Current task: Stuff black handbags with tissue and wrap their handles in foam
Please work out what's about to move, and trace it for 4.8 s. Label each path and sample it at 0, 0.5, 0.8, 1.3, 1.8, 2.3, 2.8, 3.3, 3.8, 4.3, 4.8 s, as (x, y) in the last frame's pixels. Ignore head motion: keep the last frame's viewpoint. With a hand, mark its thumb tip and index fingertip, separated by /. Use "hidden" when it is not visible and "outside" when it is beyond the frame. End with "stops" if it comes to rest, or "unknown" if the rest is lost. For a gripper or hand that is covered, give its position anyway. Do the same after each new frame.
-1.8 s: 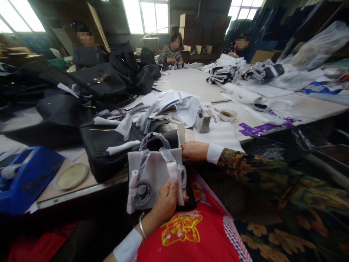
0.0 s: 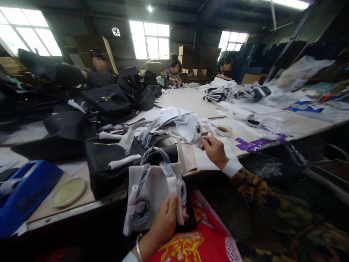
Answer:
black handbag with wrapped handles: (158, 195) (158, 196) (158, 195) (157, 196) (157, 197) (158, 198) (159, 194) (160, 195) (154, 198) (152, 197) (148, 203)
beige paper strip: (182, 156) (188, 165) (188, 163) (187, 164) (196, 163) (196, 159) (201, 180) (186, 197) (181, 201) (181, 199) (177, 208)
left hand: (177, 195)/(182, 205) (178, 195)/(183, 204) (177, 196)/(182, 205) (175, 197)/(181, 207) (177, 196)/(182, 205) (178, 196)/(183, 204) (176, 197)/(182, 205) (178, 199)/(182, 206) (177, 203)/(180, 208) (175, 206)/(178, 204) (174, 208)/(180, 205)
right hand: (203, 140)/(200, 139) (191, 167)/(193, 165) (182, 160)/(187, 158) (184, 158)/(185, 159) (191, 151)/(191, 152) (193, 154)/(194, 150) (191, 175)/(187, 160) (190, 197)/(187, 200) (178, 205)/(173, 205) (178, 201)/(171, 206) (166, 215)/(165, 202)

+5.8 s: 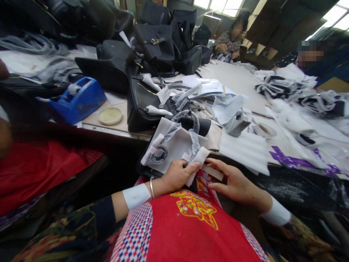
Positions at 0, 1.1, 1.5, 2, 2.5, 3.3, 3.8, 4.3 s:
beige paper strip: (210, 171) (188, 161) (188, 161) (186, 163) (188, 163) (195, 160) stops
left hand: (200, 163)/(195, 175) (199, 165)/(198, 163) (198, 163)/(199, 165) (194, 165)/(195, 170) (193, 166)/(195, 171) (201, 161)/(198, 168) (201, 159)/(199, 163) (201, 160)/(199, 163)
right hand: (208, 184)/(203, 159) (187, 161)/(189, 164) (190, 159)/(186, 162) (184, 164)/(189, 165) (191, 174)/(187, 167) (252, 129)/(254, 122) (253, 107)/(251, 108) unknown

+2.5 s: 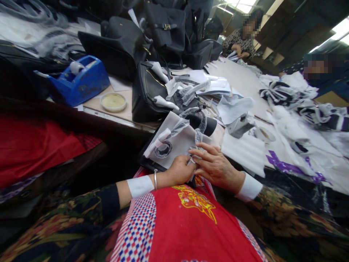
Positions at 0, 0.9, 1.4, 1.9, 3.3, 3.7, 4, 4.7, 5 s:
beige paper strip: (192, 158) (199, 156) (199, 154) (198, 156) stops
left hand: (197, 162)/(198, 166) (205, 158)/(201, 164) (205, 156)/(201, 159) (205, 157)/(201, 160) (196, 160)/(196, 162) (197, 160)/(196, 162) (197, 160)/(196, 162) (199, 160)/(198, 163) (201, 160)/(198, 164)
right hand: (195, 170)/(191, 162) (258, 131)/(261, 125) (259, 110)/(257, 111) unknown

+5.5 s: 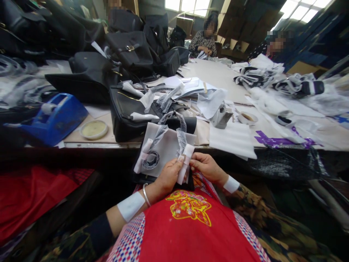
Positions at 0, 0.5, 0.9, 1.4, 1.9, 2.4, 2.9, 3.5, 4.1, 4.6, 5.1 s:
black handbag with wrapped handles: (165, 151) (167, 153) (165, 154) (165, 153) (169, 150) (170, 151) (168, 150) (168, 151) (169, 152) (172, 156) (173, 156)
beige paper strip: (183, 159) (187, 159) (185, 160) (184, 158) (190, 156) hidden hidden hidden (189, 164) stops
left hand: (184, 157)/(187, 167) (188, 158)/(190, 166) (186, 158)/(188, 169) (184, 157)/(188, 165) (195, 156)/(194, 161) (197, 162)/(196, 161) (194, 159)/(193, 161) (194, 161)/(193, 166) (185, 176)/(187, 168) (156, 159)/(147, 145) (146, 150)/(147, 152)
right hand: (189, 161)/(192, 167) (196, 157)/(190, 151) (191, 161)/(183, 156) (192, 161)/(187, 154) (187, 148)/(189, 149) (185, 154)/(187, 155) (184, 150)/(187, 153) (184, 147)/(185, 151) (194, 159)/(192, 152) (187, 163)/(185, 158) (195, 160)/(189, 162)

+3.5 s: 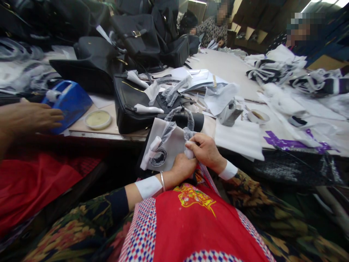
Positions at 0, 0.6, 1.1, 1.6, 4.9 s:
black handbag with wrapped handles: (171, 147) (172, 147) (175, 152) (176, 152) (180, 156)
left hand: (197, 159)/(196, 163) (188, 174)/(190, 166) (158, 154)/(150, 139) (149, 144)/(150, 146) (147, 150)/(146, 156)
right hand: (188, 144)/(189, 148) (198, 156)/(196, 149) (190, 160)/(189, 155) (198, 158)/(192, 158) (182, 155)/(180, 144)

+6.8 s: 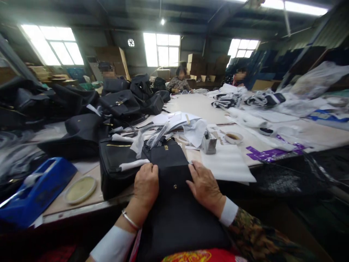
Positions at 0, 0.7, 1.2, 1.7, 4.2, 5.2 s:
black handbag with wrapped handles: (177, 200) (175, 183) (176, 183) (173, 178) (172, 182) (172, 182)
white tissue sheet: (195, 132) (195, 132) (193, 132) (193, 133) (185, 177) (189, 119)
left hand: (158, 173)/(159, 169) (177, 197)/(182, 176) (180, 189)/(181, 177) (179, 190)/(183, 179) (182, 197)/(181, 200) unknown

